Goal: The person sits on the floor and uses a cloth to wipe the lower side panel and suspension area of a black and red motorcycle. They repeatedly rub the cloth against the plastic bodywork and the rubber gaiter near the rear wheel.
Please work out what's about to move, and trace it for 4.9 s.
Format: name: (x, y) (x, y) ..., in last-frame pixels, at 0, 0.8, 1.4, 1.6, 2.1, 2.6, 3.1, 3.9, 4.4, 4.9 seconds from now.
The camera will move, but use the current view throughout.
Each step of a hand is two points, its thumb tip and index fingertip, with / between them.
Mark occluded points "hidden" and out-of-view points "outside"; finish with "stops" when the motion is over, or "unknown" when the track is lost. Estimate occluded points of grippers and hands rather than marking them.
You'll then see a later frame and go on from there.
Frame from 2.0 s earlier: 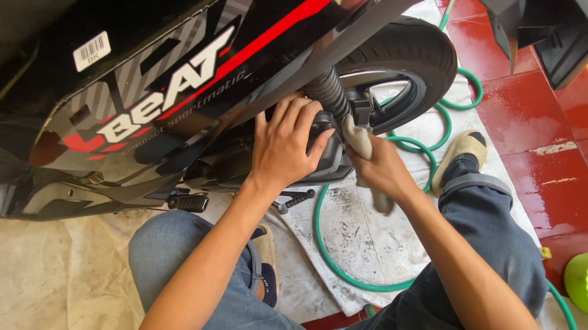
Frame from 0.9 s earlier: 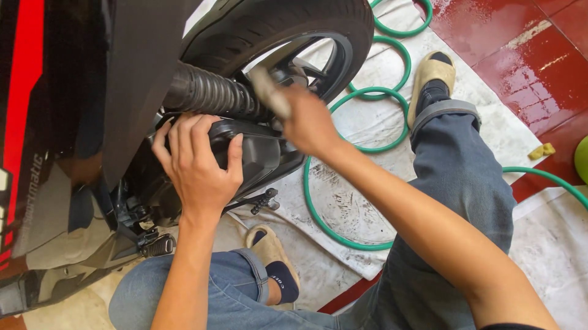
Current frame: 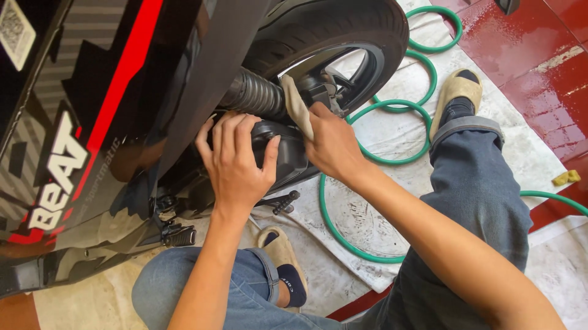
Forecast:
beige wiping cloth: (297, 106) (300, 107) (325, 121) (329, 121) (300, 110) (313, 110) (303, 110) (292, 117) (295, 123) (304, 122)
left hand: (277, 135)/(259, 120) (285, 137)/(266, 119) (279, 141)/(261, 122) (286, 146)/(261, 116) (256, 121)/(266, 120) (274, 113)/(281, 115) (272, 127)/(270, 119) (246, 117)/(256, 110) (259, 127)/(263, 116) (286, 136)/(273, 119)
right hand: (312, 132)/(304, 128) (302, 124)/(305, 129) (330, 117)/(304, 109) (333, 117)/(323, 115) (332, 96)/(293, 82) (329, 99)/(309, 94) (310, 114)/(314, 100) (304, 113)/(301, 107) (300, 133)/(290, 119) (311, 140)/(310, 131)

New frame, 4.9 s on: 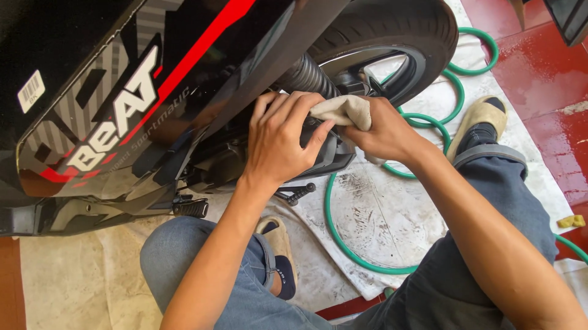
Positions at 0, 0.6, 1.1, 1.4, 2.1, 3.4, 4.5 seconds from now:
beige wiping cloth: (346, 111) (345, 108) (346, 96) (347, 95) (342, 98) (326, 97) (338, 96)
left hand: (333, 120)/(323, 102) (321, 111)/(321, 102) (327, 104)/(313, 102) (327, 98)/(315, 97) (325, 116)/(309, 94) (309, 106)/(297, 105) (305, 95)/(301, 95)
right hand: (345, 131)/(344, 123) (334, 129)/(334, 118) (335, 115)/(340, 101) (333, 110)/(334, 101) (333, 113)/(340, 103) (331, 109)/(337, 110) (331, 104)/(338, 98)

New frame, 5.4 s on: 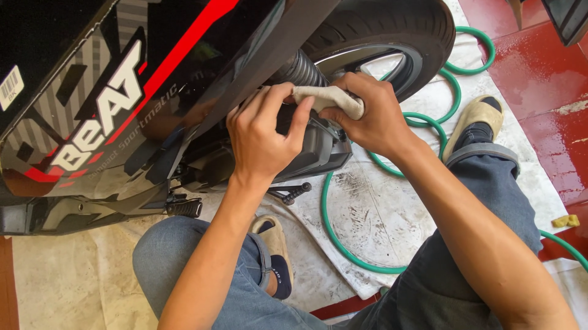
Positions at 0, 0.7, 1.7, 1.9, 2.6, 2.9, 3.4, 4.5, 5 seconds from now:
beige wiping cloth: (329, 99) (330, 110) (330, 112) (329, 113) (312, 111) (334, 114) (352, 127) (344, 107) (368, 134)
left hand: (311, 98)/(296, 94) (298, 107)/(299, 101) (314, 131)/(319, 105) (319, 124)/(318, 96) (254, 99)/(266, 96) (286, 105)/(285, 108) (305, 96)/(302, 99) (303, 96)/(299, 102) (296, 102)/(291, 106)
right hand: (320, 110)/(329, 94) (330, 119)/(323, 112) (327, 117)/(318, 118) (329, 119)/(318, 119) (321, 119)/(310, 110) (330, 119)/(321, 114) (361, 132)/(349, 126) (351, 119)/(339, 88) (349, 126)/(348, 127)

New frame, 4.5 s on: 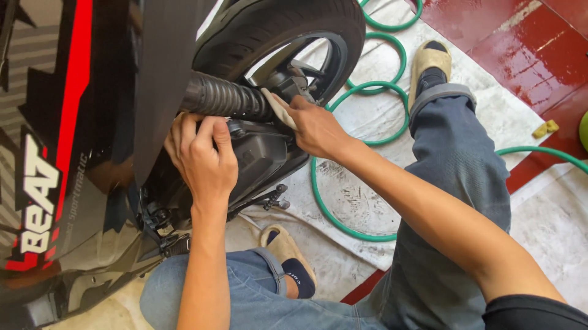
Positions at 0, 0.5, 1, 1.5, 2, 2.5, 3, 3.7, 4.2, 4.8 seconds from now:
beige wiping cloth: (280, 109) (308, 127) (287, 132) (286, 124) (304, 133) (269, 124) (295, 116) (298, 117) (274, 117) (307, 127)
left hand: (219, 119)/(226, 124) (216, 127)/(220, 129) stops
right hand: (291, 118)/(269, 94) (286, 127)/(290, 127) (260, 115)/(264, 115) (262, 114)/(261, 111) (286, 120)/(287, 115) (268, 125)/(273, 142) (283, 103)/(283, 89) (276, 90)/(290, 87) (267, 119)/(262, 116) (290, 119)/(286, 122)

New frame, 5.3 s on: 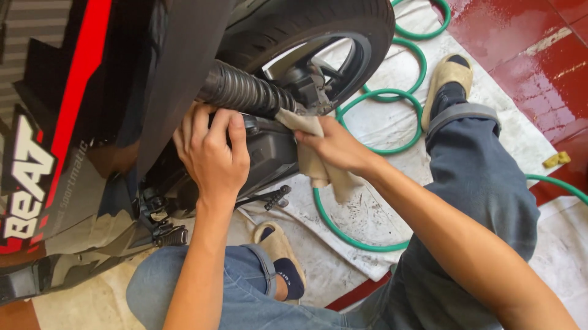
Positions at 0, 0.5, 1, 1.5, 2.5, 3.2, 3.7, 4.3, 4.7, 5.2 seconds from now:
beige wiping cloth: (312, 145) (308, 131) (315, 110) (323, 130) (319, 97) (291, 106) (269, 117) (267, 119) (264, 122) (268, 120)
left hand: (236, 115)/(237, 122) (235, 113)/(235, 121) (238, 117)/(238, 122) (238, 115)/(239, 122) (239, 117)/(238, 122) (229, 120)/(250, 116) (257, 139)/(235, 115) (220, 123)/(235, 113) (229, 124)/(241, 115) (231, 129)/(245, 114)
right hand: (299, 138)/(296, 137) (285, 103)/(290, 101) (305, 95)/(307, 88) (320, 106)/(322, 100) (307, 85)/(305, 86) (287, 107)/(276, 92) (280, 102)/(249, 89) (280, 108)/(261, 96) (269, 103)/(251, 93) (289, 118)/(268, 105)

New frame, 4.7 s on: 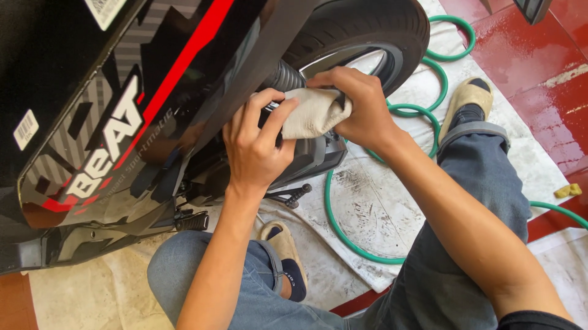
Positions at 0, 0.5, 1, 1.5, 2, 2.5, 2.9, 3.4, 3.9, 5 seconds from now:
beige wiping cloth: (314, 113) (314, 113) (302, 116) (312, 120) (309, 124) (299, 127) (304, 119) (310, 121) (303, 117) (321, 106)
left hand: (283, 110)/(297, 103) (281, 115)/(299, 102) (264, 101)/(285, 99) (284, 116)/(299, 111) (275, 114)/(296, 113) (265, 116)/(289, 117) (265, 111)/(285, 105) (290, 123)/(291, 105) (273, 110)/(285, 105) (259, 110)/(274, 102)
right hand: (318, 97)/(308, 84) (329, 115)/(313, 100) (315, 111)/(303, 102) (331, 120)/(312, 110) (326, 130)/(316, 109) (317, 119)/(307, 106) (318, 120)/(295, 101) (332, 123)/(300, 104) (329, 120)/(296, 108) (341, 107)/(311, 90)

